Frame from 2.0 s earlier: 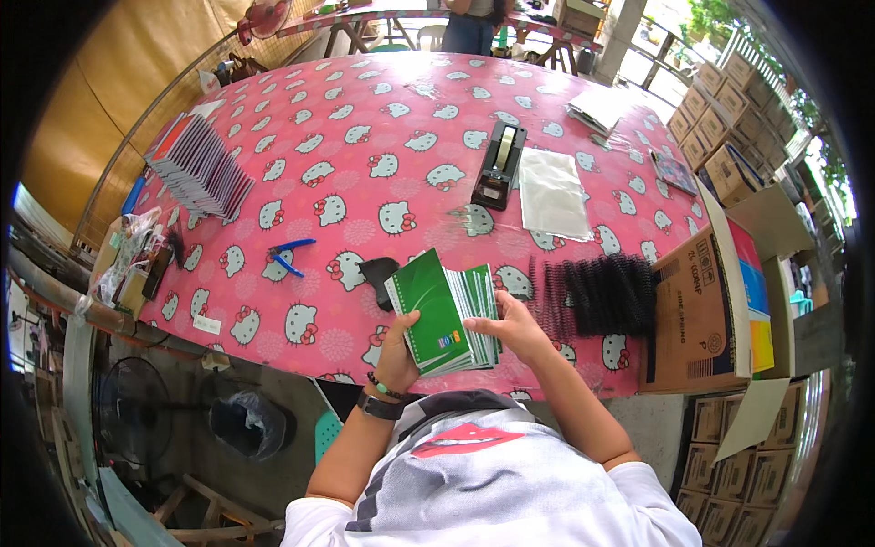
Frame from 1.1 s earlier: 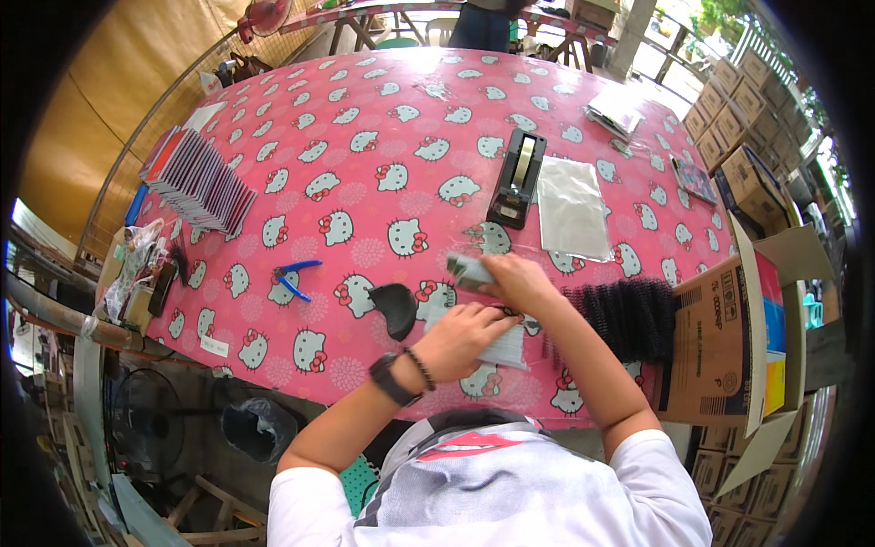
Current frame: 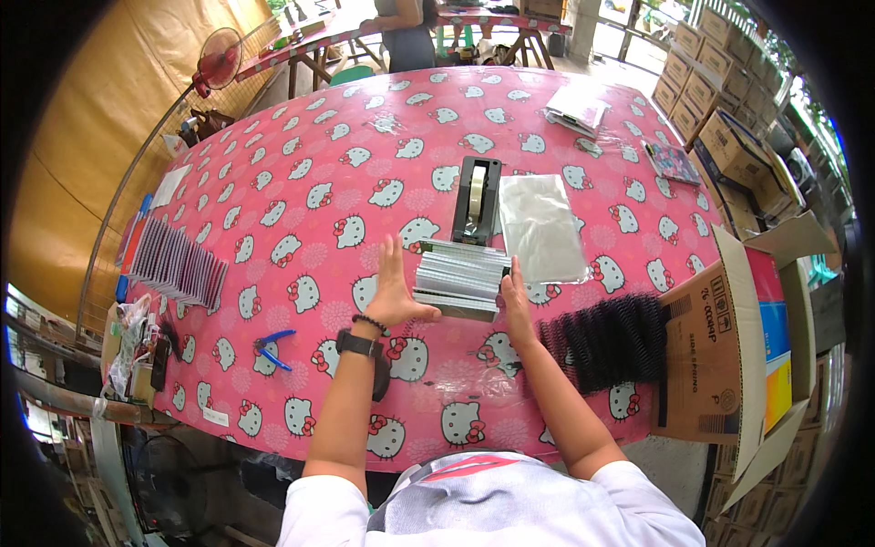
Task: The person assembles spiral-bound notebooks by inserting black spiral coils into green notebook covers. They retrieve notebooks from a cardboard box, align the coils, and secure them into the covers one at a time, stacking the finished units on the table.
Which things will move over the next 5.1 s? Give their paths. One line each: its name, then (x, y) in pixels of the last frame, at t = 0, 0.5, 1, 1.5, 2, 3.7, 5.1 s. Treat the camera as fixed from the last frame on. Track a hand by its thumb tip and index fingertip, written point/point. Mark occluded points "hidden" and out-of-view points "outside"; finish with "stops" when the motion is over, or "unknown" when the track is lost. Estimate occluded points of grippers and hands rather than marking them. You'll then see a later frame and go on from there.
stack of green notebooks: (461, 280) (459, 279) (460, 279) (460, 303) stops
stack of green notebooks: hidden hidden hidden hidden (761, 399) (760, 384) (689, 339)
open cardboard box: (738, 349) (738, 349) (738, 349) (738, 349) (738, 349) (748, 336) (740, 330)
left hand: (439, 315)/(403, 235) (424, 312)/(415, 280) (390, 338)/(384, 320) (511, 394)/(509, 371) (744, 298)/(762, 280) (763, 388)/(746, 383) (620, 299)/(645, 272)
right hand: (501, 277)/(510, 259) (471, 294)/(512, 240) (474, 295)/(516, 247) (594, 544)/(582, 497) (787, 357)/(789, 339) (800, 392)/(800, 394) (812, 404)/(817, 389)

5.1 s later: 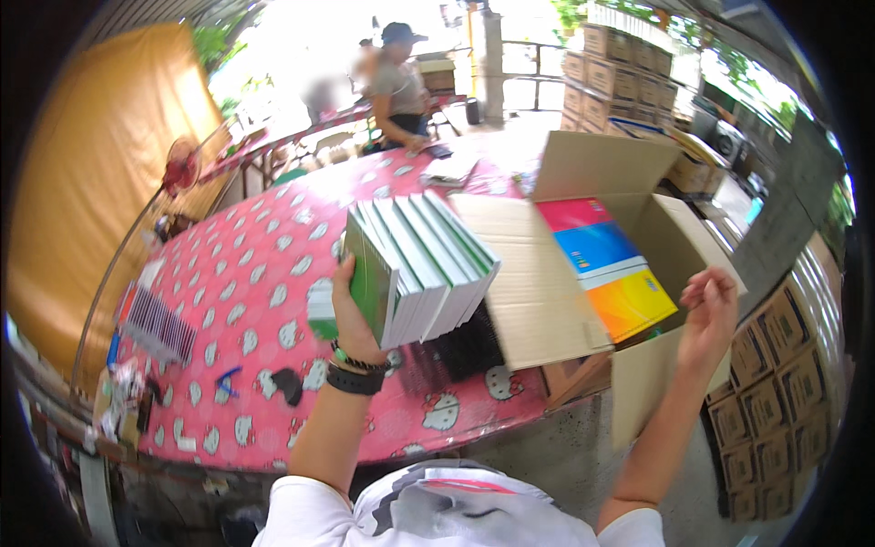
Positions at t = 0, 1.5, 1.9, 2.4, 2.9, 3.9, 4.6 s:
stack of green notebooks: (417, 267) (343, 405) (329, 410) (322, 412) (336, 404) (327, 407) (322, 410)
stack of green notebooks: hidden (396, 373) (368, 355) (378, 362) (386, 391) (389, 393) (374, 400)
left hand: (352, 255)/(382, 240) (324, 405)/(337, 390) (327, 403)/(337, 387) (317, 406)/(331, 393) (326, 395)/(342, 390) (329, 402)/(338, 397) (323, 402)/(336, 397)
right hand: (706, 293)/(705, 277) (398, 355)/(407, 344) (375, 353)/(394, 332) (381, 350)/(395, 336) (366, 378)/(388, 365) (370, 388)/(397, 365) (362, 393)/(385, 368)

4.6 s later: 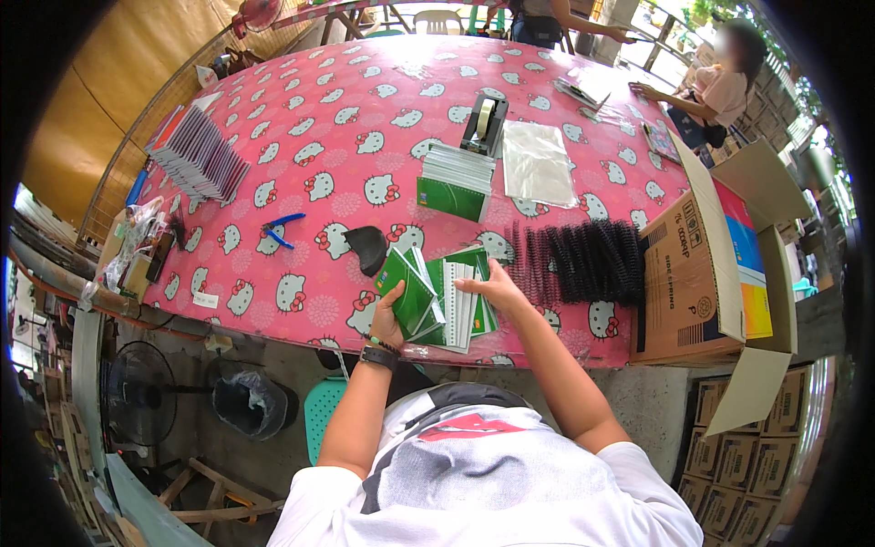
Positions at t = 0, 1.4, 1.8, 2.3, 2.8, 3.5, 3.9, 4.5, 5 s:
stack of green notebooks: (410, 293) (432, 299) (446, 198) (457, 201) stops
stack of green notebooks: (462, 294) (483, 273) (553, 278) (543, 285) (469, 259) (442, 270) (438, 231) (437, 238) (712, 279)
left hand: (402, 280)/(418, 277) (427, 293)/(434, 286) (439, 213)/(435, 199) (468, 243)/(441, 230) (451, 289)/(449, 255) (428, 290)/(406, 234) (424, 247)/(402, 195) (423, 261)/(382, 204) (771, 233)/(785, 218)
right hand: (458, 283)/(479, 260) (479, 273)/(516, 225) (566, 268)/(595, 245) (562, 278)/(577, 261) (495, 285)/(508, 246) (458, 298)/(482, 246) (465, 263)/(487, 226) (701, 495)/(710, 435) (754, 353)/(758, 348)

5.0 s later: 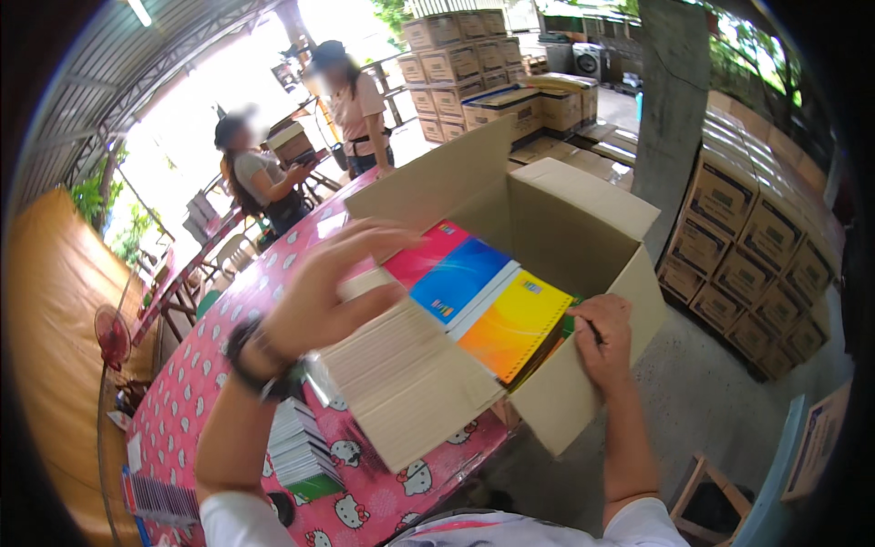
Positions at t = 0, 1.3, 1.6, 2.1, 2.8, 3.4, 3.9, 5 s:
stack of green notebooks: hidden (542, 320) (542, 322) (537, 319) hidden hidden hidden (425, 191)
open cardboard box: (503, 301) (511, 266) (512, 268) (513, 268) (511, 269) (508, 269) (506, 271) (503, 299)
left hand: (401, 293)/(412, 241) (556, 324)/(554, 346) (553, 328)/(553, 347) (552, 327)/(554, 348) (553, 322)/(555, 342) (544, 324)/(545, 344) (545, 323)/(545, 342) (361, 184)/(407, 158)
right hand: (581, 321)/(579, 314) (566, 352)/(566, 340) (567, 351)/(565, 339) (570, 353)/(567, 337) (574, 346)/(567, 337) (570, 360)/(565, 343) (564, 355)/(566, 343) (578, 328)/(571, 325)

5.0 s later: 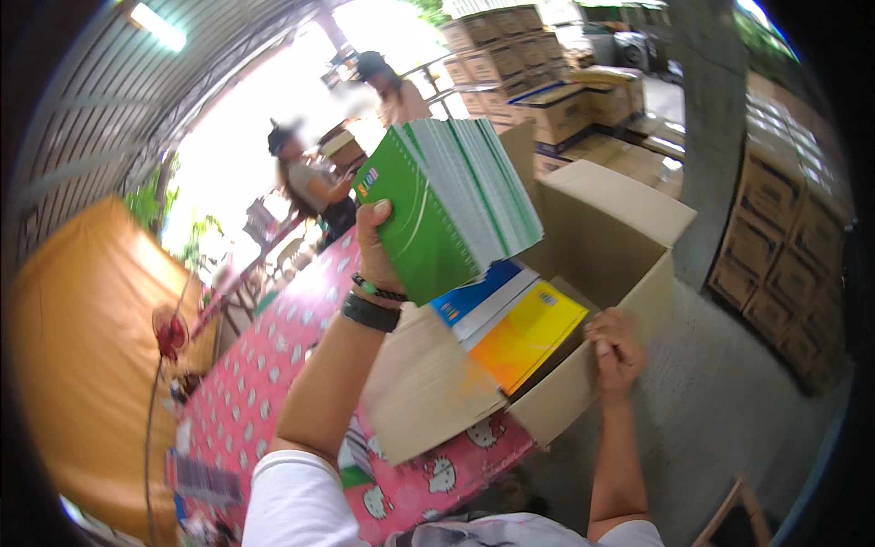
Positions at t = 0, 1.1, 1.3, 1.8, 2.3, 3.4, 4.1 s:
stack of green notebooks: (444, 205) (362, 512) (372, 511) (334, 518) (338, 504) (347, 483) (341, 476)
stack of green notebooks: hidden hidden hidden (404, 466) (419, 465) (389, 472) (374, 502)
open cardboard box: (533, 308) (460, 358) stops
left hand: (375, 205)/(421, 176) (331, 529)/(347, 501) (341, 524)/(356, 502) (322, 528)/(327, 507) (320, 512)/(325, 495) (370, 507)/(339, 502) (371, 524)/(354, 482)
right hand: (599, 342)/(593, 338) (366, 503)/(375, 475) (382, 497)/(391, 471) (412, 461)/(418, 450) (430, 460)/(433, 453) (403, 478)/(406, 461) (425, 531)/(413, 507)

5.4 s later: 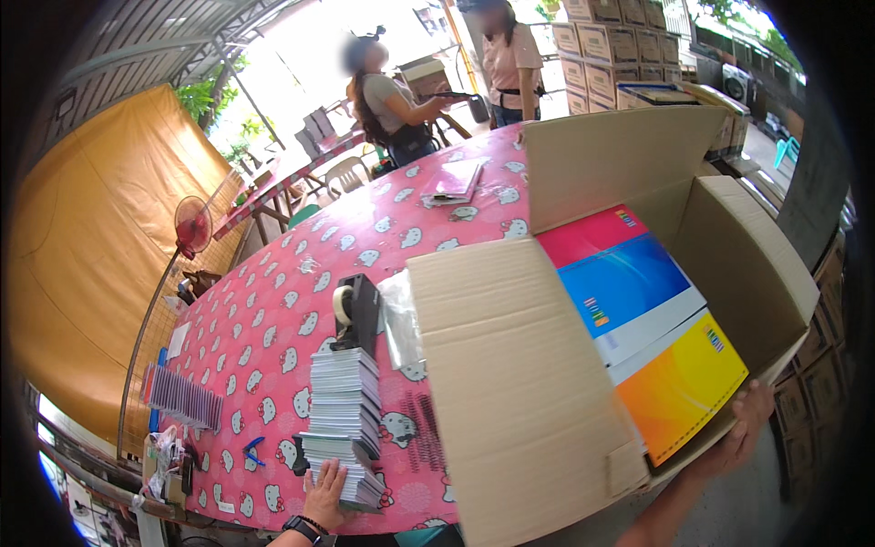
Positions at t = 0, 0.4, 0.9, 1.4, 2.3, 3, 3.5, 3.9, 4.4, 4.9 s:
stack of green notebooks: (353, 485) (357, 477) (364, 473) (319, 494) (335, 478) (340, 478) (335, 474) (309, 486) (340, 463) (336, 434)
single green notebook: hidden hidden hidden hidden hidden hidden (356, 485) (312, 504) (320, 505) (315, 485)
open cardboard box: (629, 335) (635, 336) (608, 378) stops
left hand: (359, 514)/(342, 469) (361, 505)/(348, 464) (380, 500)/(365, 463) (308, 479)/(289, 461) (356, 487)/(324, 441) (357, 487)/(321, 441) (355, 484)/(324, 441) (315, 500)/(308, 489) (307, 504)/(304, 497) (305, 490)/(303, 482)
right hand: (741, 425)/(734, 406) (762, 384)/(759, 357) outside/(583, 545) (371, 518)/(369, 510) (329, 455)/(358, 424) (325, 457)/(335, 429) (354, 482)/(350, 478) (319, 519)/(312, 508) (352, 488)/(330, 470) (352, 452)/(331, 431)

